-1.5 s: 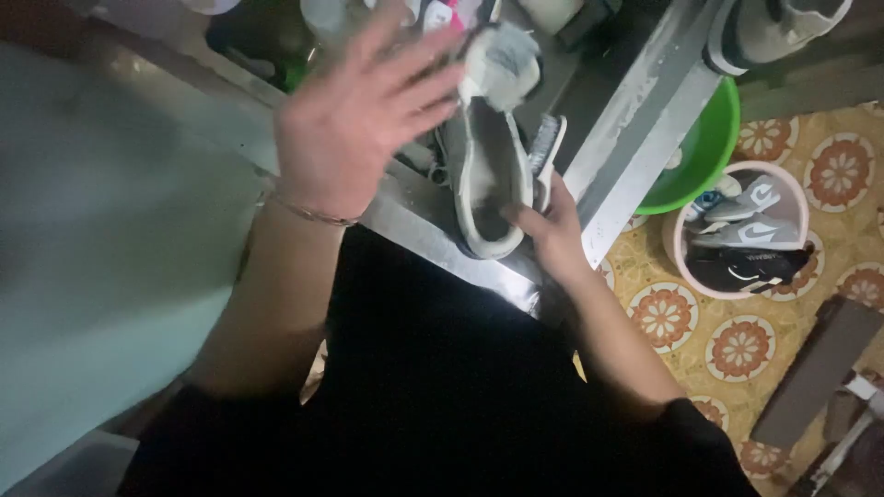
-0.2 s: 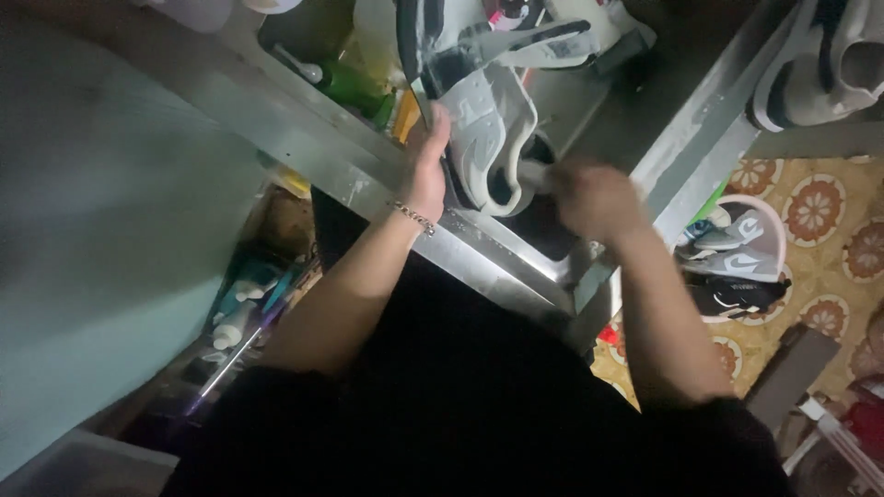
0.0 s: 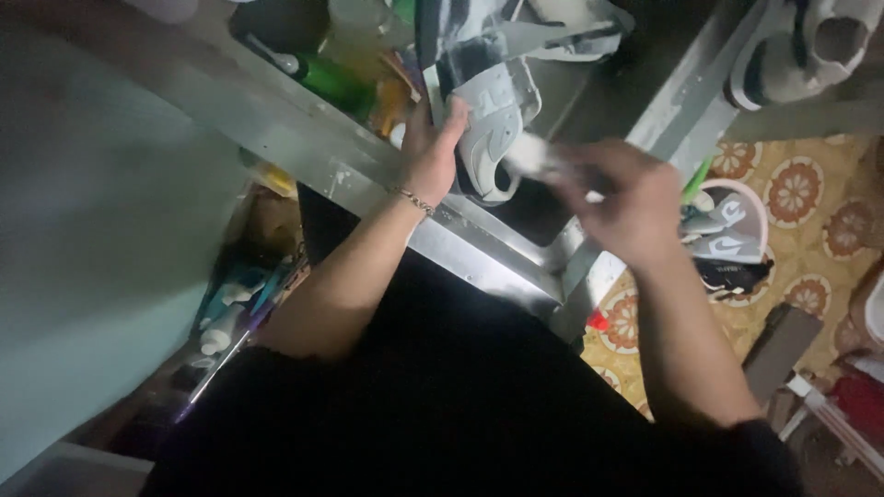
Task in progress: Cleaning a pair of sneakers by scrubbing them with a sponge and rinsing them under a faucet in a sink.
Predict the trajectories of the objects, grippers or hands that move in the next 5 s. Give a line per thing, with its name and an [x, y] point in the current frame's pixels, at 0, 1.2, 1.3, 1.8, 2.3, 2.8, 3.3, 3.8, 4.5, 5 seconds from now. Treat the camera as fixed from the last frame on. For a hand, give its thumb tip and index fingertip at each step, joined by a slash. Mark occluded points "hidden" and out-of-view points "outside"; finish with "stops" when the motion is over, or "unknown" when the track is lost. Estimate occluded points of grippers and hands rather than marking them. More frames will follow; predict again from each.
white and black sneaker: [479, 90] [512, 102] [522, 101] [521, 104] [532, 105] [544, 117] [523, 107] [527, 107] [523, 109] [518, 107]
white scrub brush: [539, 159] [520, 175] [557, 138] [516, 180] [523, 188] [543, 196] [540, 186] [549, 179] [534, 162] [503, 176]
left hand: [465, 93]/[465, 89] [500, 78]/[504, 105] [509, 84]/[500, 126] [505, 82]/[519, 100] [516, 102]/[508, 128] [530, 121]/[526, 117] [505, 110]/[499, 99] [510, 102]/[507, 97] [502, 89]/[523, 94] [487, 80]/[519, 100]
right hand: [549, 178]/[553, 153] [516, 169]/[517, 165] [562, 126]/[560, 121] [527, 178]/[521, 181] [527, 188]/[515, 194] [543, 188]/[545, 192] [540, 166]/[530, 177] [544, 155]/[557, 183] [548, 143]/[550, 138] [524, 176]/[509, 182]

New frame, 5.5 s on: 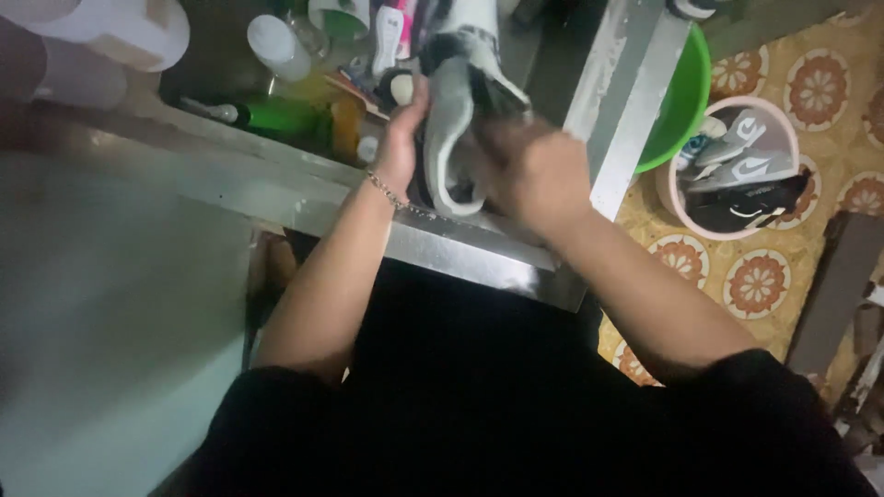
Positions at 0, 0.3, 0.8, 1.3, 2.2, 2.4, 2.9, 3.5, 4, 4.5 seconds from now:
white and black sneaker: [459, 97] [451, 86] [455, 81] [487, 82] [475, 86] [477, 84] [482, 87] [493, 91] [495, 103] [487, 101]
white scrub brush: [472, 152] hidden hidden hidden [482, 174] [494, 162] [523, 134] [492, 174] [482, 205] [483, 197]
left hand: [418, 80]/[458, 89] [410, 75]/[437, 64] [408, 73]/[436, 64] [454, 92]/[462, 120] [435, 79]/[438, 118] [437, 83]/[458, 102] [443, 84]/[456, 116] [452, 82]/[438, 124] [457, 98]/[468, 84] [450, 93]/[461, 90]
right hand: [466, 146]/[488, 146] [475, 133]/[483, 131] [465, 148]/[470, 143] [488, 101]/[492, 118] [490, 184]/[514, 208] [499, 177]/[519, 198] [533, 143]/[523, 157] [495, 175]/[521, 208] [488, 212]/[474, 219] [489, 205]/[475, 215]

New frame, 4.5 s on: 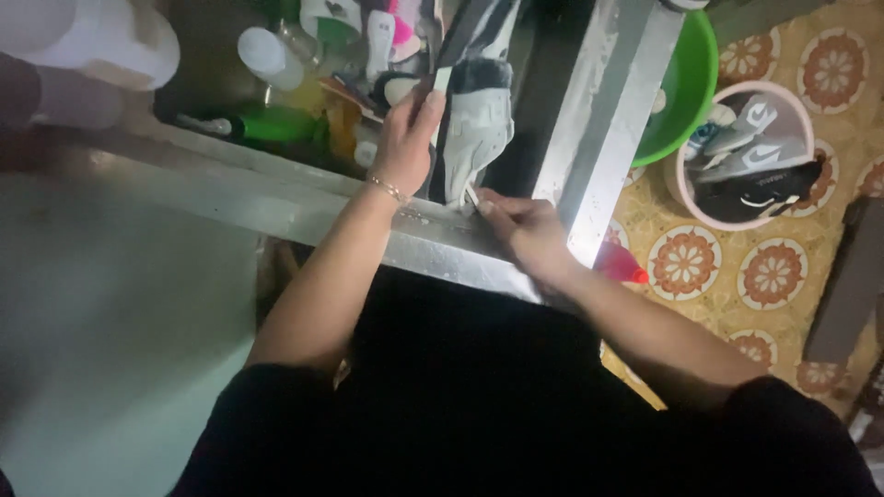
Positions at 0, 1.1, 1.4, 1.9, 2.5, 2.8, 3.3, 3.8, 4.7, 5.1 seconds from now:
white and black sneaker: [477, 99] [461, 66] [451, 58] [426, 69] [420, 88] [418, 83] [410, 80] [406, 66] [414, 49] [415, 49]
left hand: [437, 94]/[451, 89] outside outside [406, 9]/[394, 28] [367, 26]/[380, 40] [365, 14]/[372, 11] outside outside/[362, 20] outside/[392, 31] [408, 0]/[408, 12]
right hand: [481, 205]/[468, 216] [452, 34]/[501, 27] [452, 34]/[493, 11] [418, 63]/[453, 23] [416, 79]/[423, 43] [429, 83]/[431, 72] [409, 78]/[420, 11] [389, 71]/outside [412, 28]/[408, 13] [419, 31]/[424, 35]

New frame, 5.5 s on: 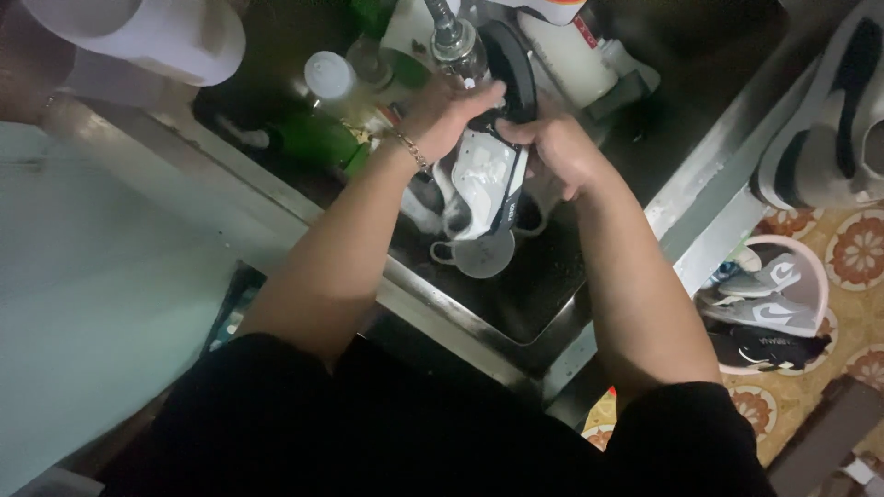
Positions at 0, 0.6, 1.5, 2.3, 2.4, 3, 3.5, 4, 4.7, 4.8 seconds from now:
white and black sneaker: [489, 138] [483, 133] [484, 133] [473, 156] [469, 153] [486, 103] [510, 85] [522, 84] stops
left hand: [502, 87]/[499, 113] [452, 75]/[450, 92] [466, 88]/[464, 72] [455, 81]/[478, 98] [448, 82]/[469, 102] [437, 86]/[450, 86] [441, 77]/[458, 78] [511, 67]/[482, 53] [520, 78]/[507, 71] [520, 77]/[482, 49]
right hand: [502, 125]/[515, 150] [506, 123]/[521, 144] [530, 105]/[509, 67] [460, 133]/[484, 92] [461, 138]/[468, 107] [516, 81]/[533, 57] [532, 67]/[578, 27] [557, 52]/[582, 38] [566, 46]/[530, 66] [555, 49]/[522, 68]

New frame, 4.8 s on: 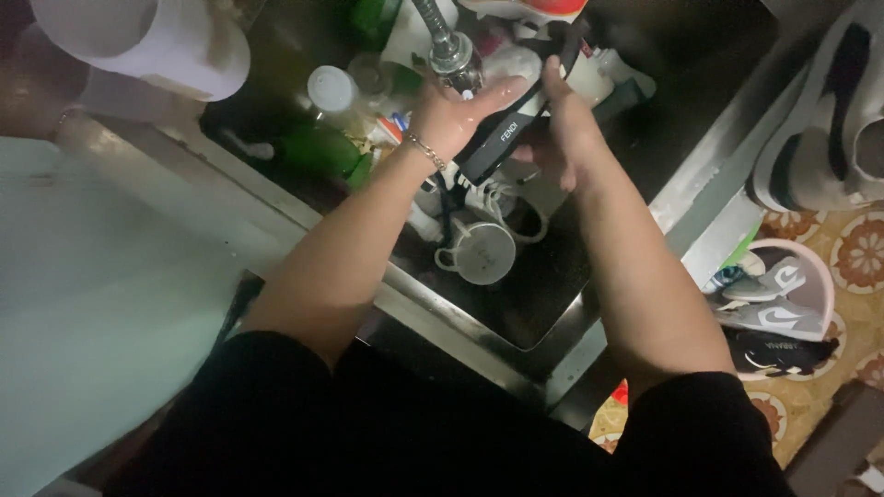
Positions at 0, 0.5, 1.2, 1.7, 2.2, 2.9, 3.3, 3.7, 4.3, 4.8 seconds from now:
white and black sneaker: [518, 97] [512, 100] [524, 99] [519, 101] [521, 100] [581, 49] [542, 133] [491, 138] [508, 101] [531, 79]
left hand: [518, 86]/[480, 60] [516, 81]/[502, 72] [513, 86]/[508, 121] [524, 93]/[460, 118] [524, 87]/[510, 113] [537, 114]/[529, 91] [519, 137]/[531, 101] [472, 131]/[465, 108] [490, 102]/[439, 111] [453, 77]/[436, 82]
right hand: [551, 59]/[519, 78] [541, 70]/[517, 91] [552, 70]/[529, 93] [543, 75]/[524, 87] [535, 61]/[505, 89] [533, 91]/[662, 8] [531, 134]/[531, 127] [455, 150]/[541, 114] [502, 121]/[557, 71] [530, 92]/[599, 42]

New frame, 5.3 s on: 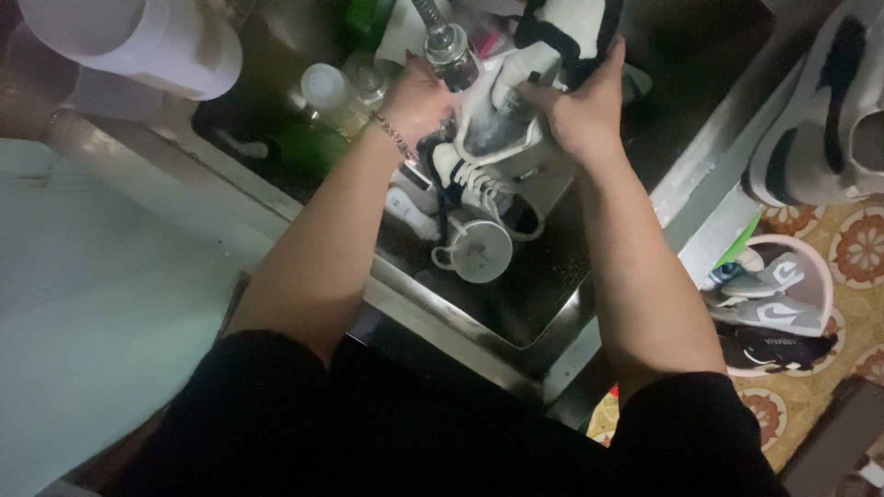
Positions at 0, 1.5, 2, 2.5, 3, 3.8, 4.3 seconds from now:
white and black sneaker: [532, 69] [536, 143] [392, 208] [407, 195] [385, 202] [408, 256] [411, 242]
white electric toothbrush: hidden hidden hidden [474, 87] [584, 256] [512, 323] [522, 309]
left hand: [463, 84]/[451, 101] [454, 144]/[447, 159] [327, 203]/[396, 205] [366, 224]/[394, 213] [365, 226]/[359, 197] [393, 295]/[382, 226] [385, 274]/[377, 220]
right hand: [527, 86]/[595, 29] [560, 126]/[545, 130] [451, 126]/[464, 113] [462, 91]/[478, 73] [622, 217]/[599, 232] [493, 297]/[501, 296] [506, 278]/[514, 306]

